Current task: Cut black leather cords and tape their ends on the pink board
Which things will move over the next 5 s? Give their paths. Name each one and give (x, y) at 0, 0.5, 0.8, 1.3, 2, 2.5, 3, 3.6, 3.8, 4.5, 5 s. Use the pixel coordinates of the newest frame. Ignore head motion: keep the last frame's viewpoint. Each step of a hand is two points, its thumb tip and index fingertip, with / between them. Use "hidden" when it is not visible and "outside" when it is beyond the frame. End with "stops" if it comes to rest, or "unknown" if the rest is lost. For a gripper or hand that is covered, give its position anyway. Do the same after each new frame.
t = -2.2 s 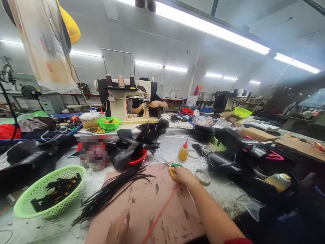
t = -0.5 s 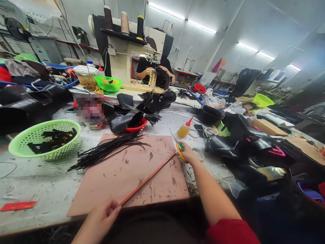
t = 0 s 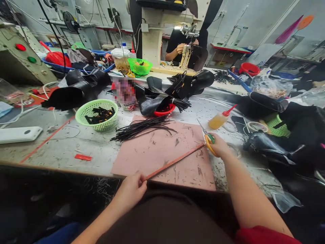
yellow and green handled scissors: (208, 140) (210, 137) (203, 121) stops
black leather cord: (174, 162) (173, 160) (167, 143) (171, 137) (179, 145) (179, 142) (175, 142) (175, 141) (175, 141) (173, 141) (180, 144)
roll of beige tape: (234, 151) (233, 149) (233, 148) (232, 146) (200, 159) (207, 159) (205, 167) (207, 167) (203, 166) (206, 171) (207, 168)
left hand: (144, 182)/(145, 186) (146, 177)/(145, 181) (152, 158)/(148, 161) (159, 152)/(153, 153) (173, 156)/(172, 157) (172, 156)/(171, 157) (169, 155)/(166, 155) (168, 155)/(164, 154) (169, 156)/(167, 156) (169, 154)/(168, 157) (170, 157)/(164, 159)
right hand: (205, 143)/(207, 134) (206, 138)/(207, 129) (197, 122)/(200, 116) (222, 134)/(222, 136) (182, 150)/(183, 151) (183, 151)/(181, 153) (172, 154)/(171, 157) (172, 155)/(176, 158) (169, 155)/(173, 157) (170, 154)/(171, 156) (170, 156)/(167, 153)

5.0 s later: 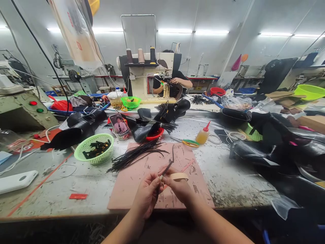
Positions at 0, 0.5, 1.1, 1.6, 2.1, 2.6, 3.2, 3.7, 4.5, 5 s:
yellow and green handled scissors: (189, 143) (189, 143) (189, 143) (189, 143) (189, 143) (187, 143) (161, 190) (158, 193) (183, 148) (185, 151)
black leather cord: (170, 164) (172, 172) (172, 170) (171, 164) (158, 174) (147, 158) (135, 177) (135, 176) (134, 174) (136, 177)
roll of beige tape: (179, 178) (180, 177) (181, 178) (181, 182) (213, 158) (213, 164) (214, 172) stops
left hand: (162, 177)/(159, 181) (162, 179)/(161, 183) (163, 181)/(160, 188) (164, 183)/(163, 189) (158, 179)/(154, 185) (153, 175)/(151, 179) (139, 174)/(138, 178) (137, 175)/(138, 177) (134, 185)/(139, 188) (129, 185)/(134, 189)
right hand: (162, 177)/(160, 175) (162, 179)/(161, 179) (163, 178)/(162, 180) (163, 180)/(163, 183) (201, 161)/(202, 162) (189, 145)/(187, 137) (161, 201)/(155, 192) (156, 200)/(153, 198) (184, 147)/(186, 145) (139, 183)/(135, 187)

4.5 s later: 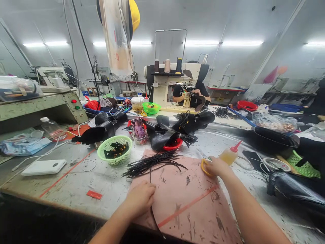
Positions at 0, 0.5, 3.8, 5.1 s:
yellow and green handled scissors: (206, 165) (214, 170) stops
left hand: (150, 195)/(154, 200) (147, 195)/(151, 201) (128, 210)/(141, 185) outside
right hand: (207, 164)/(209, 161) (156, 195)/(152, 199) (255, 185)/(223, 194) unknown

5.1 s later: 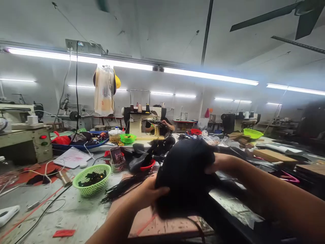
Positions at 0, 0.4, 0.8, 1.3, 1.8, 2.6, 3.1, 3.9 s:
black leather boot upper: (185, 180) (176, 182) (165, 200) (165, 204) (165, 213) (167, 214) (164, 214) (167, 226)
left hand: (171, 191)/(173, 191) (164, 200)/(171, 187) (158, 199)/(164, 186) (162, 195)/(165, 188) (159, 191)/(161, 199) (159, 197)/(162, 204) (157, 206)/(162, 197) (156, 204)/(159, 202)
right hand: (208, 173)/(192, 166) (188, 165)/(183, 163) (191, 187)/(185, 191) (179, 207)/(176, 205) (167, 193)/(166, 196) (166, 199)/(166, 204) (165, 205)/(164, 208) (167, 214)/(164, 221)

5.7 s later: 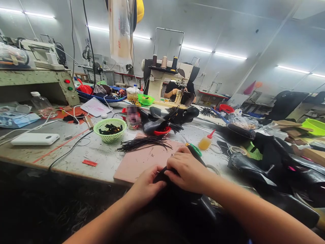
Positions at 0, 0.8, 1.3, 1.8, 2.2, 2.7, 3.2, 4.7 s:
black leather boot upper: (175, 198) (178, 189) (182, 183) (182, 188) (183, 192) (185, 192) (184, 194) (184, 186)
left hand: (165, 184)/(169, 175) (167, 173)/(169, 170) (170, 169)/(170, 163) (170, 170)/(172, 164) (170, 172)/(171, 165) (172, 173)/(174, 167) (174, 174)/(172, 168) (175, 170)/(178, 163)
right hand: (167, 172)/(171, 173) (173, 164)/(176, 164) (178, 159)/(177, 144) (178, 163)/(176, 161) (177, 165)/(179, 168) (177, 164)/(177, 166) (173, 165)/(170, 167) (174, 155)/(173, 156)

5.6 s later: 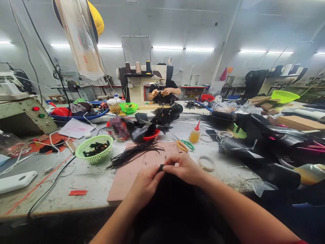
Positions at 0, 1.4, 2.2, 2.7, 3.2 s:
black leather boot upper: (173, 197) (212, 186) (213, 212) (200, 229) (198, 224)
left hand: (164, 172)/(167, 175) (153, 199)/(171, 162) (204, 211)/(210, 203) (187, 211)/(189, 193) (187, 202)/(191, 197)
right hand: (164, 166)/(165, 169) (221, 163)/(230, 169) (207, 226)/(215, 229) (192, 216)/(197, 221) (193, 204)/(196, 216)

